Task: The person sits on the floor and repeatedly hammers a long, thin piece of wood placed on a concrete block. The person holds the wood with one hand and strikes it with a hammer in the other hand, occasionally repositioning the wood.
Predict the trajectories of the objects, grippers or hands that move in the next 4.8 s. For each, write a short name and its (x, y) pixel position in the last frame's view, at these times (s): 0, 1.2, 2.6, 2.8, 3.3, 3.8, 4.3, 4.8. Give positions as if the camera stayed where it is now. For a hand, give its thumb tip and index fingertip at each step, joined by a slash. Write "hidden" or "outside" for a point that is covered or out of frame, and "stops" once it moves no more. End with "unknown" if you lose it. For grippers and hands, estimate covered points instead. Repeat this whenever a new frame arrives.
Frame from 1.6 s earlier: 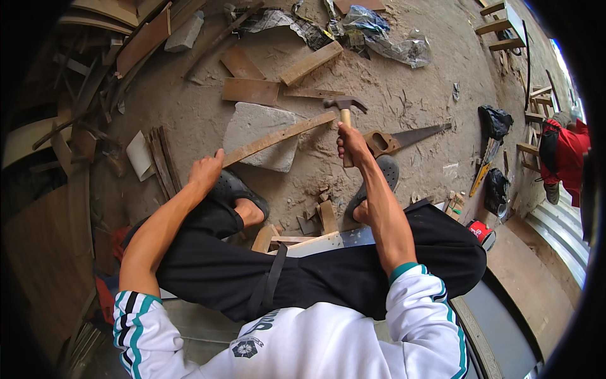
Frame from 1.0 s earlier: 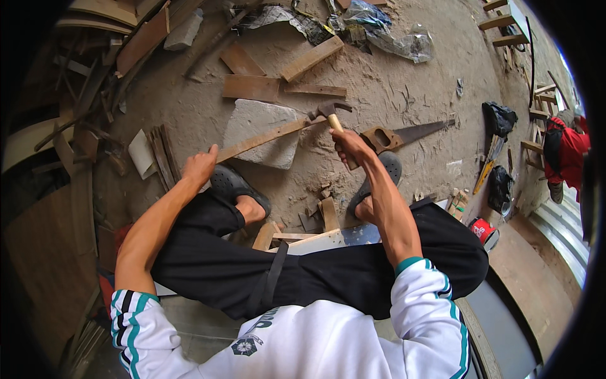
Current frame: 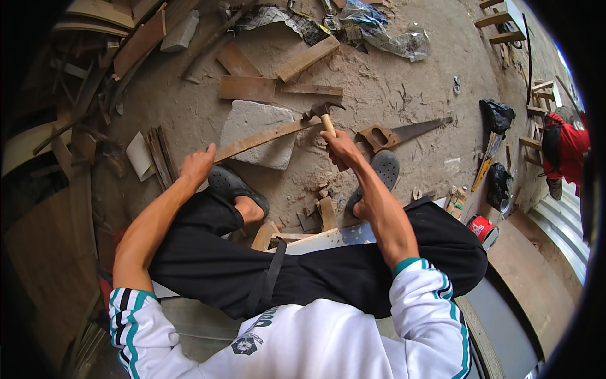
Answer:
long thin wooden strip: (259, 138) (261, 139) (266, 141) (265, 142) (263, 140) (266, 140) (295, 94) (360, 113)
claw hammer with wooden handle: (329, 128) (329, 129) (331, 125) (327, 125) (331, 123) (342, 141) (445, 105) (455, 94)
left hand: (205, 160)/(208, 152) (208, 163)/(210, 157) (216, 161)/(216, 155) (215, 161)/(215, 156) (212, 158)/(212, 154) (219, 169)/(217, 154) (251, 184)/(256, 170) (277, 204)/(300, 191)
right hand: (321, 132)/(325, 140) (323, 138)/(329, 138) (326, 133)/(331, 133) (318, 136)/(322, 139) (324, 130)/(328, 134) (333, 148)/(339, 155) (422, 113)/(428, 121) (411, 72)/(412, 75)

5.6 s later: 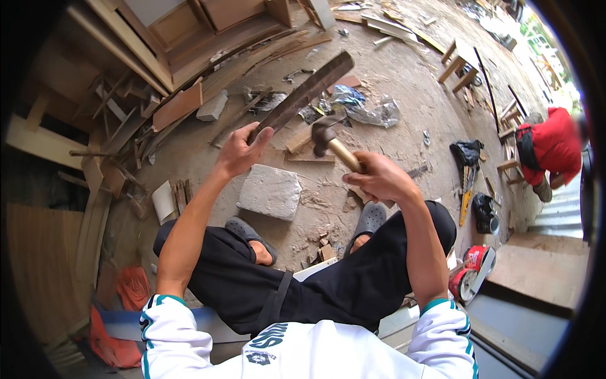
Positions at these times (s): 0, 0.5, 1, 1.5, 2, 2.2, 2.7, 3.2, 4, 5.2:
long thin wooden strip: (271, 123) (265, 149) (261, 150) (270, 147) (280, 147) (280, 146) (291, 153) (265, 129) (362, 130) (343, 143)
claw hammer with wooden handle: (347, 157) (326, 177) (320, 181) (323, 173) (330, 168) (329, 165) (335, 172) (372, 156) (385, 184) (393, 183)
left hand: (270, 130)/(265, 142) (271, 150)/(258, 162) (264, 156)/(252, 163) (256, 160)/(258, 176) (272, 155)/(259, 176) (273, 153)/(259, 176) (284, 162)/(271, 175) (280, 131)/(276, 151) (373, 144)/(364, 153) (339, 156)/(323, 168)
right hand: (344, 179)/(353, 174) (327, 194)/(335, 193) (323, 196)/(324, 190) (325, 189)/(320, 176) (332, 186)/(336, 185) (333, 183)/(336, 183) (337, 185)/(336, 185) (366, 173)/(367, 160) (392, 202)/(391, 195) (397, 195)/(399, 195)

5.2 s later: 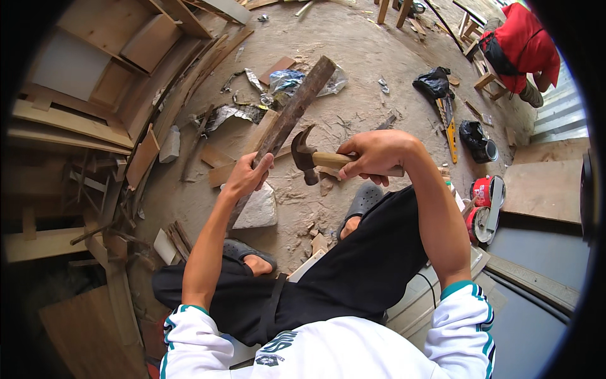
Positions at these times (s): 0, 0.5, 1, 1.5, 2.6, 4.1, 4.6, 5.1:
long thin wooden strip: (276, 138) (232, 169) (229, 174) (232, 174) (236, 180) (220, 178) (221, 190) (225, 190)
claw hammer with wooden handle: (336, 162) (298, 178) (288, 179) (291, 185) (283, 187) (296, 176) (297, 190) (291, 192)
left hand: (273, 155)/(268, 170) (228, 185)/(215, 194) (216, 195)/(225, 202) (209, 198)/(218, 208) (221, 201)/(230, 213) (223, 199)/(218, 207) (215, 211)/(208, 207) (216, 216)/(212, 207)
right hand: (343, 175)/(350, 171) (305, 190)/(316, 188) (296, 192)/(297, 187) (299, 195)/(304, 194) (293, 203)/(290, 197) (304, 196)/(298, 178) (299, 200)/(301, 198) (294, 207)/(294, 200)

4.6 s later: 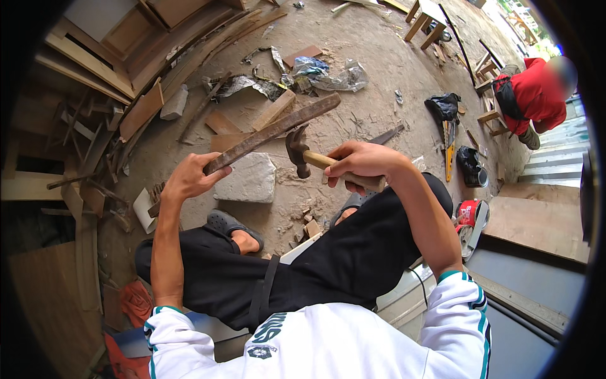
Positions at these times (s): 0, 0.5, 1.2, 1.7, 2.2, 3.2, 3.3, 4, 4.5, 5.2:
long thin wooden strip: (241, 150) (243, 151) (265, 164) (279, 172) (281, 173) (264, 181) (264, 180) (266, 175) (271, 183) (272, 181)
claw hammer with wooden handle: (326, 164) (321, 164) (325, 163) (333, 167) (332, 167) (312, 173) (311, 171) (311, 167) (311, 170) (302, 165)
left hand: (230, 170)/(220, 166) (228, 177)/(223, 167) (256, 191)/(246, 187) (267, 202)/(264, 198) (273, 198)/(271, 194) (271, 175)/(266, 165) (272, 174)/(267, 164) (282, 174)/(282, 159) (285, 158)/(279, 155) (284, 158)/(282, 154)
right hand: (328, 173)/(325, 173) (324, 177)/(319, 173) (335, 181)/(338, 167) (346, 183)/(342, 168) (342, 183)/(341, 173) (310, 176)/(320, 178) (311, 174)/(318, 173) (306, 171)/(309, 167) (310, 175)/(313, 178) (310, 143)/(311, 156)

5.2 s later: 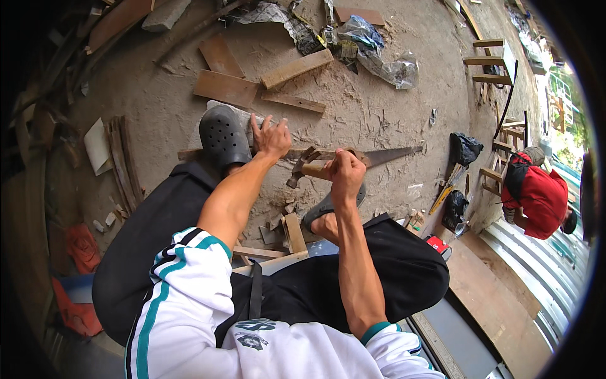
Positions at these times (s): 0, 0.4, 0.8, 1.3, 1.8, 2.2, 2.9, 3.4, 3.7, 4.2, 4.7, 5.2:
claw hammer with wooden handle: (318, 171) (313, 180) (315, 174) (319, 171) (317, 180) (315, 183) (309, 189) (294, 194) (287, 201) (292, 193) (297, 184) (302, 176)
left hand: (286, 129)/(285, 121) (286, 134)/(287, 123) (308, 142)/(307, 142) (338, 176)/(330, 172) (333, 186)/(329, 182) (332, 188)/(325, 183) (318, 197)/(317, 192) (300, 201)/(313, 186) (296, 206)/(300, 197) (288, 201)/(297, 179) (284, 208)/(290, 193) (291, 182)/(291, 165)
right hand: (340, 148)/(335, 167) (333, 170)/(324, 188) (342, 154)/(330, 167) (391, 123)/(365, 107) (378, 128)/(379, 107) (383, 125)/(380, 107) (352, 156)/(366, 136) (312, 168)/(330, 143) (303, 177)/(326, 155) (264, 182)/(286, 154) (275, 177)/(305, 158) (291, 170)/(298, 158)

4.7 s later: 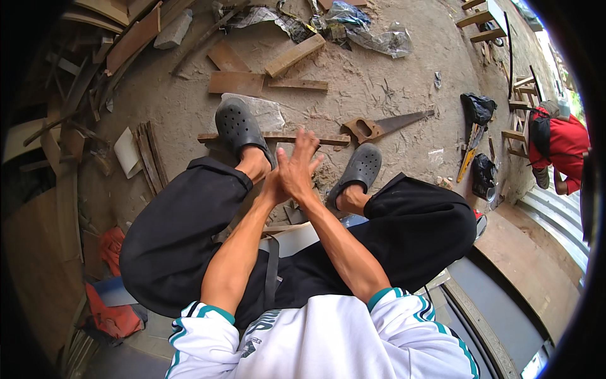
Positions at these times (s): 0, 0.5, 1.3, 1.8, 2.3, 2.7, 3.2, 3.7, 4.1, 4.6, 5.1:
long thin wooden strip: (274, 136) (274, 136) (263, 138) (270, 144) (271, 147) (272, 142) (290, 152) (293, 153) (289, 159) (295, 158) (298, 158)
claw hammer with wooden handle: (308, 154) (311, 146) (329, 137) (342, 144) (337, 143) (333, 126) (344, 129) (347, 137) (339, 135) (347, 141) (352, 143)
left hand: (301, 181)/(305, 166) (304, 154)/(302, 139) (246, 153)/(229, 142) (246, 161)/(235, 156) (250, 164)/(239, 158) (257, 161)/(247, 154) (274, 186)/(265, 178) (273, 187)/(265, 181) (270, 193)/(264, 188) (271, 194)/(267, 190) (274, 194)/(269, 191)
right hand: (285, 148)/(311, 129) (300, 140)/(306, 130) (332, 141)/(338, 131) (341, 148)/(349, 148) (344, 145)/(346, 142) (337, 128)/(341, 126) (353, 135)/(355, 136) (354, 142)/(358, 142) (348, 136)/(351, 137) (358, 146)/(360, 147) (361, 154)/(363, 154)

